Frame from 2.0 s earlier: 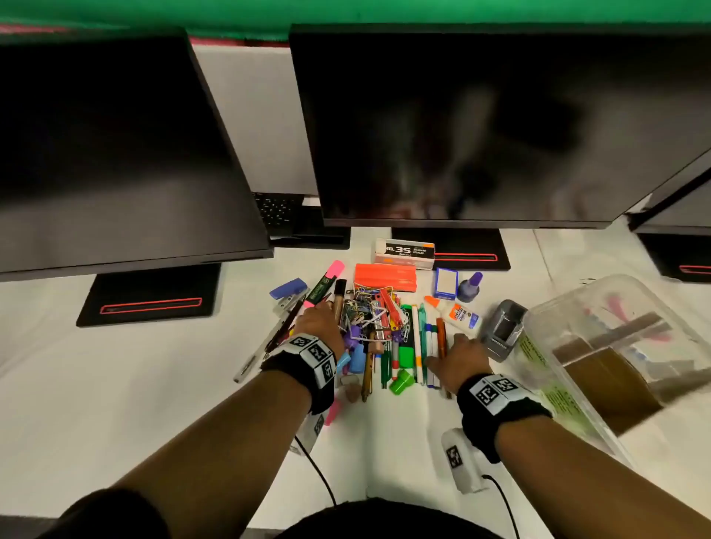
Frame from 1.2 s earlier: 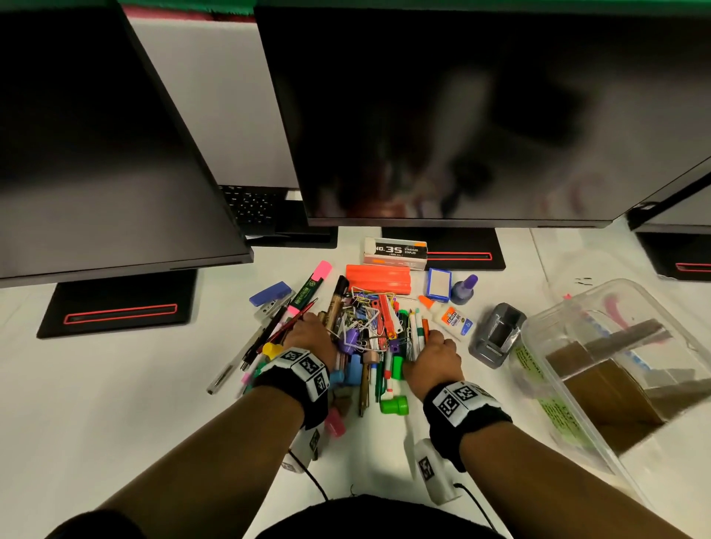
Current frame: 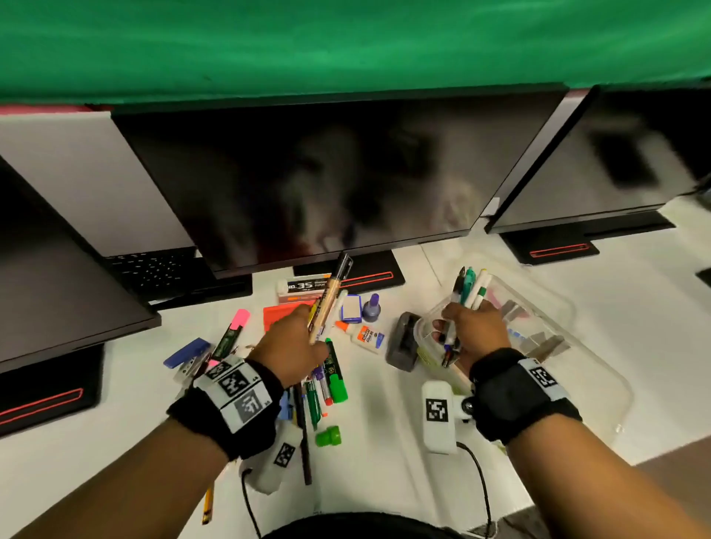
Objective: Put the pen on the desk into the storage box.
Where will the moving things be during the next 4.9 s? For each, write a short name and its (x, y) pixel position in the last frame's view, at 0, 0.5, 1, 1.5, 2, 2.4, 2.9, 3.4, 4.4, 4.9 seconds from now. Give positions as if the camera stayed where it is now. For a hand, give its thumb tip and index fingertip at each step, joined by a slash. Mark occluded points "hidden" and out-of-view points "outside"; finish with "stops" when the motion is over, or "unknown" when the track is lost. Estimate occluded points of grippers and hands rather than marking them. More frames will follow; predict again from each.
gold marker and pens bunch: (327, 304) (414, 273) (470, 251) (472, 292) (466, 305) (461, 315) (456, 326) stops
bunch of white, teal and orange pens: (464, 306) (454, 342) hidden hidden hidden hidden hidden hidden hidden hidden
dark purple pen: (303, 437) (383, 378) (439, 353) (477, 322) (463, 323) (439, 351) (475, 329) stops
left hand: (324, 340)/(319, 325) (420, 303)/(412, 295) (478, 281)/(468, 274) (471, 312)/(463, 306) (455, 319)/(456, 302) (432, 320)/(443, 321) (295, 352)/(303, 347) (193, 402)/(200, 391) (222, 385)/(217, 377) (228, 395)/(217, 366)
right hand: (444, 312)/(446, 304) (457, 307)/(454, 309) (454, 333)/(469, 347) (487, 316)/(488, 324) (479, 319)/(476, 321) (460, 333)/(454, 332) (376, 328)/(373, 335) (330, 372)/(338, 340) (307, 394)/(329, 373) (335, 379)/(344, 373)

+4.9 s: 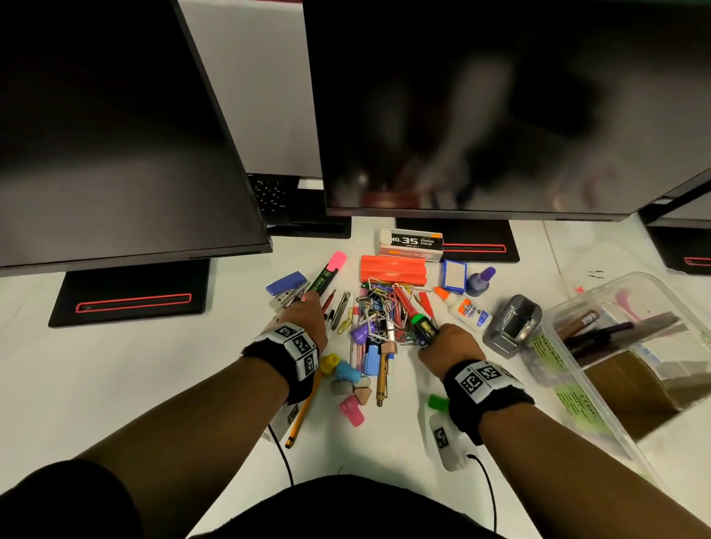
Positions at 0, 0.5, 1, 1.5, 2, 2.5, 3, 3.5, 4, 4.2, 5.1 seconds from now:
pink highlighter with thin pens: (324, 278) (324, 278) (324, 278) (331, 268) (335, 263) (343, 285) (390, 273) (609, 287) (636, 299) (610, 320) hidden
green highlighter and markers bunch: (425, 329) (447, 326) (382, 342) (375, 344) (364, 360) (405, 360) (497, 347) (683, 369) outside (705, 392) (573, 342)
left hand: (316, 333)/(308, 302) (316, 328)/(306, 301) (315, 317)/(317, 304) (321, 286)/(321, 275) (326, 286)/(321, 265) (343, 309)/(328, 304) (395, 298)/(383, 301) (612, 315)/(594, 316) (644, 319)/(616, 305) (661, 340)/(616, 309) (543, 337)/(545, 332)
right hand: (426, 347)/(434, 342) (434, 343)/(438, 349) (380, 358)/(389, 346) (374, 358)/(382, 340) (368, 366)/(378, 342) (402, 382)/(403, 357) (470, 365)/(473, 362) (641, 362)/(644, 359) (677, 391)/(679, 391) (669, 382)/(674, 383) (593, 320)/(592, 323)

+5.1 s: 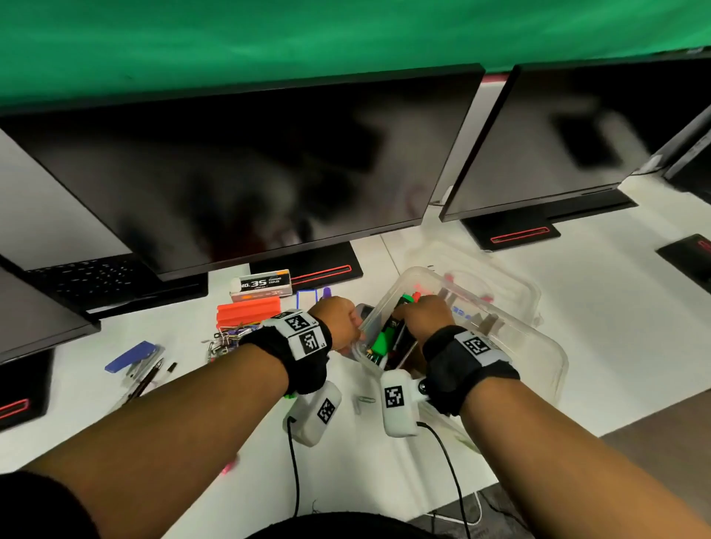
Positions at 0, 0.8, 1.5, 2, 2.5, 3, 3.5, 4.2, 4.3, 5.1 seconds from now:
green highlighter and markers bunch: (390, 331) (376, 330) stops
bunch of thin black and white pens: (144, 381) (144, 381) (144, 381) (148, 387) (152, 392) (166, 397) (175, 389) (169, 392) (170, 392) (174, 385)
yellow pencil: (149, 482) (149, 482) (152, 440) hidden hidden hidden hidden hidden hidden hidden
blue highlighter with pens: (222, 398) (222, 398) (234, 382) (261, 385) (246, 377) (246, 383) (276, 378) (203, 377) (201, 381) (261, 352)
left hand: (360, 335)/(361, 330) (140, 410)/(131, 416) (157, 447)/(157, 436) (129, 406)/(121, 394) (133, 427)/(114, 408) (143, 434)/(131, 415) (140, 422)/(138, 407) (131, 422)/(131, 413) (130, 423)/(131, 416) (155, 412)/(148, 407)
right hand: (393, 309)/(400, 311) (240, 377)/(240, 384) (236, 403)/(259, 360) (266, 405)/(274, 396) (260, 383)/(263, 367) (264, 392)/(263, 368) (277, 404)/(279, 405) (201, 392)/(224, 375) (202, 396)/(224, 378) (262, 367)/(270, 366)

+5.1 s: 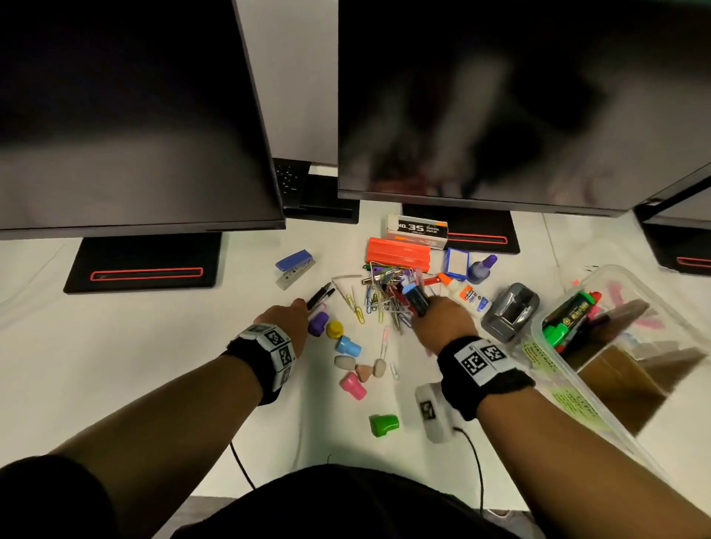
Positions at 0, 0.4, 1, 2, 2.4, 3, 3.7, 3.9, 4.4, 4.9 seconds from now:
bunch of thin black and white pens: (318, 299) (317, 294) (359, 249) (532, 258) (628, 291) (625, 317) (561, 326) (567, 329) (573, 322) (573, 322)
yellow pencil: hidden hidden hidden (471, 312) hidden hidden hidden hidden (589, 328) (589, 328)
blue highlighter with pens: (417, 299) (402, 309) (490, 292) (582, 325) hidden hidden (556, 316) stops
left hand: (308, 318)/(300, 312) (305, 314)/(294, 302) (343, 270)/(338, 267) (518, 283)/(524, 274) (609, 312)/(608, 314) (603, 328)/(598, 300) (542, 310)/(549, 290) (552, 314)/(542, 287) (397, 314)/(398, 299) (348, 367)/(353, 331)
right hand: (418, 314)/(421, 315) (421, 313)/(420, 312) (468, 311)/(469, 311) (579, 307)/(580, 319) (623, 329)/(608, 327) (636, 326)/(647, 325) (581, 299)/(570, 305) (584, 296)/(574, 285) (472, 353)/(461, 334) (431, 393)/(448, 358)

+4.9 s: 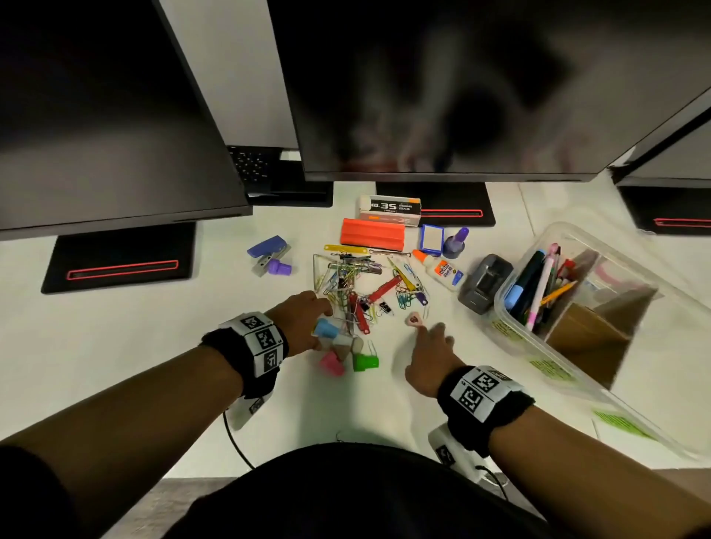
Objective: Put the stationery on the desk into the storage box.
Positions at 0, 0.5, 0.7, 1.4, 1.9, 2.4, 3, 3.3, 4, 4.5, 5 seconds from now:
small blue stapler: (269, 251) (269, 251) (269, 251) (283, 263) (294, 272) (356, 273) (390, 304) (402, 301) (482, 289) (461, 290) (471, 307)
grey hole punch: (484, 282) (484, 282) (484, 282) (467, 284) (453, 287) (426, 318) (425, 343) (444, 358) (646, 368) (578, 329) (571, 343)
clear plastic storage box with dividers: (605, 333) (605, 333) (605, 333) (605, 333) (605, 333) (605, 333) (605, 333) (605, 333) (605, 333) (551, 291) (559, 304)
left hand: (324, 347)/(329, 312) (313, 336)/(322, 310) (315, 332)/(323, 308) (282, 256)/(285, 229) (289, 276)/(290, 257) (350, 273)/(360, 259) (379, 307)/(392, 289) (392, 299)/(406, 284) (470, 284)/(506, 266) (455, 284)/(475, 262) (470, 296)/(480, 279)
right hand: (408, 367)/(426, 332) (413, 343)/(427, 318) (389, 342)/(391, 317) (419, 320)/(434, 299) (428, 305)/(460, 277) (430, 304)/(437, 290) (416, 332)/(423, 308) (433, 345)/(427, 330) (642, 351)/(658, 359) (572, 315)/(583, 325) (578, 330)/(588, 334)

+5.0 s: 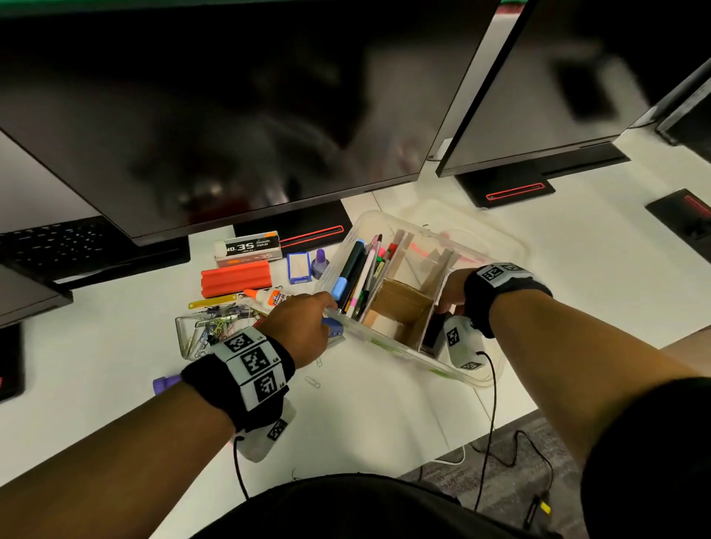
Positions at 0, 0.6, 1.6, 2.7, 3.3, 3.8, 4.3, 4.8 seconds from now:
small blue stapler: (332, 328) (362, 289) (437, 330) hidden hidden hidden hidden (439, 328)
orange rectangular case: (235, 278) (235, 278) (235, 278) (235, 278) (227, 277) (233, 286) (233, 268) (372, 262)
No. 35 staples box: (248, 248) (248, 248) (248, 248) (248, 248) (237, 248) (247, 253) (272, 241) (471, 238)
clear plastic storage box with dividers: (413, 298) (421, 295) (417, 295) (424, 272) stops
left hand: (325, 318)/(335, 298) (362, 290)/(369, 264) (347, 315)/(355, 310) (224, 294)/(231, 288) (205, 284)/(204, 260) (219, 290)/(213, 277) (216, 269)/(216, 251) (347, 256)/(359, 232)
right hand: (440, 314)/(447, 315) (375, 312)/(368, 300) (454, 319)/(441, 310) (265, 266)/(268, 268) (250, 254)/(241, 228) (241, 256)/(226, 236) (257, 247)/(264, 207) (456, 227)/(475, 189)

